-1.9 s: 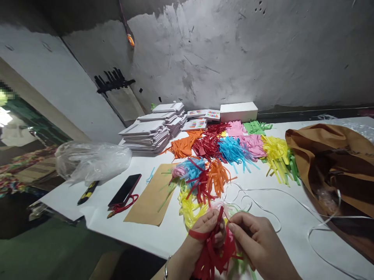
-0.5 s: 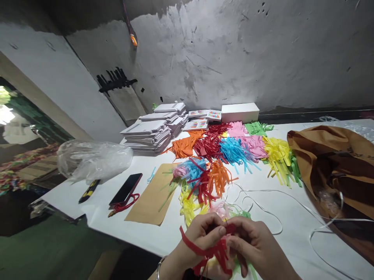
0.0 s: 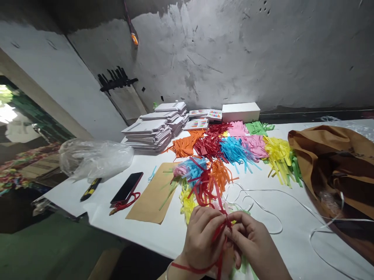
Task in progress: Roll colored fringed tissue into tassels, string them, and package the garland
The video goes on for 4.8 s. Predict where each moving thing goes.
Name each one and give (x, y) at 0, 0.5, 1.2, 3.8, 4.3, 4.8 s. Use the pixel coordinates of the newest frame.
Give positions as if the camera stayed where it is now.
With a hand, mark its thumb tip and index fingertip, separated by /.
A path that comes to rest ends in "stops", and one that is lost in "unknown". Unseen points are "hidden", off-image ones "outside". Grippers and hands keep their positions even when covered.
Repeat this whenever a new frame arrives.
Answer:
red tissue tassel: (219, 233) (220, 227) (199, 223) (273, 179) stops
blue tissue tassel: (196, 167) (196, 167) (196, 167) (207, 163) (224, 200) (241, 232)
white garland string: (265, 209) (266, 208) (264, 210) (243, 190) (247, 181) (247, 188)
left hand: (223, 228)/(232, 221) (223, 227)/(225, 230) (231, 238)/(237, 242) (204, 165)/(207, 165) (219, 204)/(223, 192) (234, 212)/(235, 213)
right hand: (224, 225)/(224, 225) (228, 224)/(226, 221) (239, 214)/(237, 220) (248, 206)/(245, 212) (237, 199)/(233, 205) (250, 217)/(243, 217)

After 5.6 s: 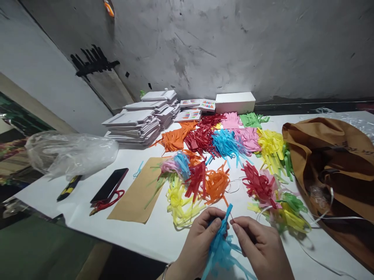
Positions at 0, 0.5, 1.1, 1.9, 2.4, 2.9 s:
blue tissue tassel: (221, 250) (224, 250) (220, 236) (229, 232) stops
orange tissue tassel: (217, 184) (217, 184) (217, 184) (222, 187) (221, 214) (216, 238)
threading needle: (231, 218) (233, 219) (233, 218) (246, 198) (237, 203) (229, 211)
white garland string: (235, 189) (235, 189) (235, 189) (236, 189) (237, 187) (224, 187)
left hand: (222, 220)/(223, 217) (222, 221)/(225, 219) (221, 235)/(237, 230) (235, 169)/(232, 168) (223, 193)/(222, 195) (221, 209)/(222, 207)
right hand: (235, 225)/(230, 231) (234, 227)/(232, 236) (232, 226)/(229, 227) (251, 208)/(244, 203) (242, 213)/(235, 215) (233, 219)/(228, 226)

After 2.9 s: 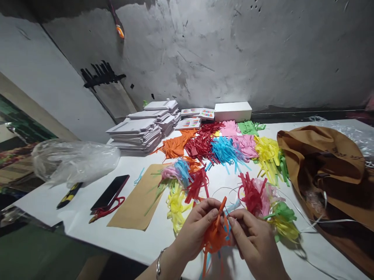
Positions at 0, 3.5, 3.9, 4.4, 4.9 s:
orange tissue tassel: (215, 235) hidden (298, 258) stops
green tissue tassel: (168, 184) (158, 200) (185, 221) (209, 229) (215, 254)
threading needle: (227, 213) hidden (201, 209) hidden hidden
white garland string: (222, 190) hidden (217, 195) (216, 196) (221, 197)
left hand: (219, 210)/(221, 209) (151, 187)/(158, 189) (177, 203)/(180, 195) (209, 231)/(213, 232) (218, 236)/(222, 236)

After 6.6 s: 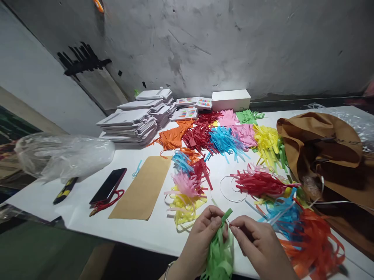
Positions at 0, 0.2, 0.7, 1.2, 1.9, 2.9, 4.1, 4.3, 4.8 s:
green tissue tassel: (220, 253) (219, 251) (217, 246) (204, 216) (228, 247) stops
yellow tissue tassel: (187, 209) (187, 209) (187, 209) (187, 209) (187, 209) (185, 208) (223, 249) (221, 249) (220, 239)
pink tissue tassel: (186, 184) (186, 184) (186, 184) (186, 184) (186, 184) (157, 210) (203, 258) (203, 258) (205, 227)
threading needle: (228, 222) (234, 219) (229, 221) (232, 215) hidden (235, 209) (223, 210) (223, 212) (223, 215)
left hand: (222, 216)/(221, 217) (222, 218)/(221, 215) (221, 226)/(224, 222) (226, 235)/(239, 231) (208, 207)/(216, 200) (178, 197)/(185, 198) (217, 216)/(220, 213) (219, 216)/(220, 216) (216, 218)/(216, 220)
right hand: (233, 226)/(230, 237) (236, 228)/(233, 235) (231, 229)/(230, 239) (231, 220)/(230, 226) (278, 201)/(280, 198) (235, 219)/(233, 217) (232, 221)/(225, 214) (229, 223)/(222, 219) (229, 227)/(222, 224)

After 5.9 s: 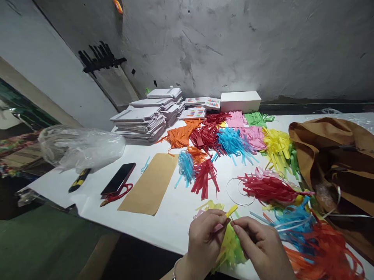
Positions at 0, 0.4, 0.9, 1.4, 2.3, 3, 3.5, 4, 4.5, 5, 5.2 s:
yellow tissue tassel: (227, 240) (226, 221) (232, 222) (224, 204) stops
pink tissue tassel: (214, 229) (201, 219) (208, 224) (223, 247) (218, 248) (223, 233) (185, 227) (194, 227) stops
red tissue tassel: (204, 177) (204, 177) (204, 177) (204, 177) (204, 177) (204, 177) (204, 177) (205, 177) (206, 173) (217, 221) (219, 222)
threading needle: (232, 219) (236, 214) (264, 204) (231, 220) (232, 222) (232, 212) (235, 205) (238, 200) (240, 195) (228, 195) (229, 198)
white garland string: (228, 187) (229, 186) (228, 186) (230, 185) (229, 186) (228, 186) (225, 185) (227, 185) (228, 185) (234, 179) (234, 179)
left hand: (225, 221)/(228, 226) (230, 230)/(234, 234) (235, 228)/(233, 212) (225, 211)/(226, 218) (225, 214)/(227, 219) (230, 225)/(236, 229) (231, 226)/(236, 229) (217, 171)/(219, 174) (212, 159)/(211, 160) (219, 197)/(220, 190) (220, 201)/(221, 193)
right hand: (233, 226)/(229, 233) (237, 216)/(231, 214) (269, 199)/(268, 198) (234, 225)/(229, 232) (234, 225)/(230, 239) (232, 220)/(230, 222) (232, 210)/(231, 219) unknown

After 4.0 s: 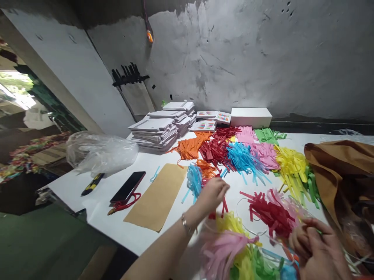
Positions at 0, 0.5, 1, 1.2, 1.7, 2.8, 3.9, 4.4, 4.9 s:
red tissue tassel: (216, 194) (217, 191) (230, 250) (231, 252) (232, 253) (217, 231) (221, 244) stops
blue tissue tassel: (195, 179) (195, 179) (195, 179) (195, 179) (195, 179) (195, 179) (195, 188) (193, 188) (189, 188)
threading needle: (253, 226) (255, 220) (244, 221) (245, 224) (248, 224) hidden hidden hidden hidden
white garland string: (241, 207) (242, 207) (250, 202) (250, 202) (249, 201) (247, 203) (242, 209) (243, 211) (245, 210)
left hand: (229, 190)/(231, 192) (224, 176)/(223, 177) (235, 223)/(235, 213) (236, 226)/(235, 217) (238, 229)/(237, 220) (245, 265)/(263, 258) (190, 174)/(187, 172) (188, 178)/(185, 176) (190, 167)/(186, 166)

